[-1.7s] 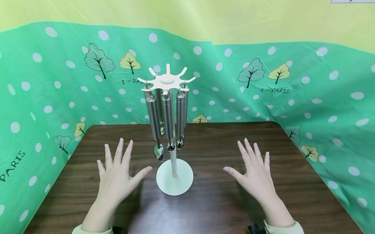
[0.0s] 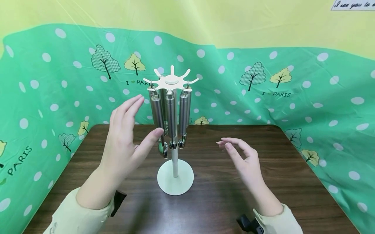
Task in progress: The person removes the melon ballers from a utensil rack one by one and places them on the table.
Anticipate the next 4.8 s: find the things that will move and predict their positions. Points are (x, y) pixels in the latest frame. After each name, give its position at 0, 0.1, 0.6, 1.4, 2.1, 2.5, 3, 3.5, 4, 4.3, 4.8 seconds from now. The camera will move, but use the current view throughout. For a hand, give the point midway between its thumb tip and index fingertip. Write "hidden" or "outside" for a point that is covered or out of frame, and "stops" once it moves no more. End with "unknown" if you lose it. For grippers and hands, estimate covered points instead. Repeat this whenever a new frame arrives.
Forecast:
small steel melon baller: hidden hidden hidden hidden (189, 112) (189, 112) (194, 109) (207, 108) (216, 119) (218, 125) (217, 137)
left hand: (156, 113) (157, 108) (159, 88) (158, 77) (158, 75) (158, 77) (157, 78) (159, 81) (159, 82) stops
right hand: (230, 142) (230, 140) (224, 133) (205, 125) (190, 125) (191, 125) (197, 123) (209, 124) (216, 131) (218, 136) (219, 147)

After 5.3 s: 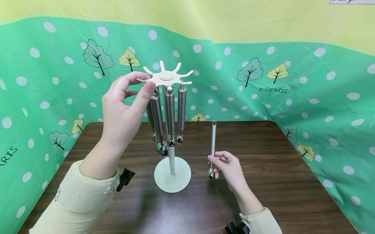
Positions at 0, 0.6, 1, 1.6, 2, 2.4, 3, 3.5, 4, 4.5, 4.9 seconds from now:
small steel melon baller: (213, 149) (209, 161) (208, 167) (206, 169) stops
left hand: (155, 81) (155, 80) (155, 80) (155, 80) (155, 80) (155, 80) (155, 80) (156, 82) (155, 78) (154, 71) (154, 73)
right hand: (216, 158) (214, 168) (213, 172) (212, 174) (211, 174) (212, 174) (213, 171) (208, 158) (201, 150) (196, 137) (190, 130)

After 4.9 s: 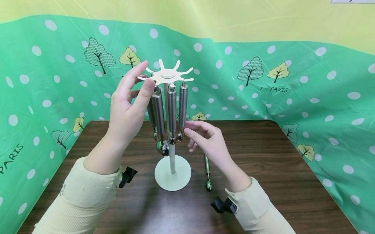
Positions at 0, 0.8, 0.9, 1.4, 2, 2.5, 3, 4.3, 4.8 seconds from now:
small steel melon baller: (183, 110) (184, 112) (186, 111) (197, 111) (210, 121) (220, 134) (222, 144) (218, 164) (218, 166)
right hand: (191, 128) (189, 126) (190, 126) (199, 124) (213, 132) (223, 142) (226, 151) (223, 167) (223, 169)

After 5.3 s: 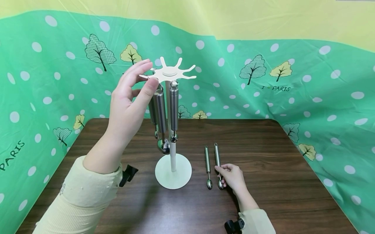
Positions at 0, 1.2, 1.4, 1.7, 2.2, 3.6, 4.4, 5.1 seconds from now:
left hand: (160, 71) (159, 72) (159, 73) (159, 73) (159, 74) (163, 76) (151, 69) (152, 71)
right hand: (223, 169) (224, 170) (224, 170) (224, 169) (224, 165) (213, 140) (204, 131) (194, 123)

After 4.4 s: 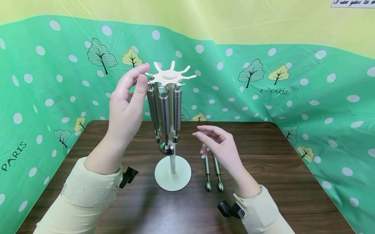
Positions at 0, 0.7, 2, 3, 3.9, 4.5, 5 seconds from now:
small steel melon baller: (177, 113) (177, 113) (185, 113) (202, 115) (221, 129) (229, 140) (232, 146)
left hand: (152, 72) (153, 74) (155, 79) (159, 81) (162, 86) (163, 88) (164, 89)
right hand: (203, 132) (193, 125) (189, 127) (206, 128) (224, 138) (233, 148) (236, 153)

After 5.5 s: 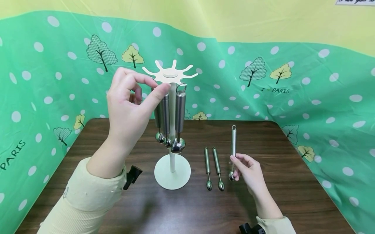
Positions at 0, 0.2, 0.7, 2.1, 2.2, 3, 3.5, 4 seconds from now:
small steel melon baller: (233, 153) (233, 155) (231, 160) (230, 167) (229, 167) (227, 168) (227, 168) (228, 172)
right hand: (237, 158) (237, 160) (237, 163) (235, 170) (235, 170) (234, 170) (234, 170) (235, 165)

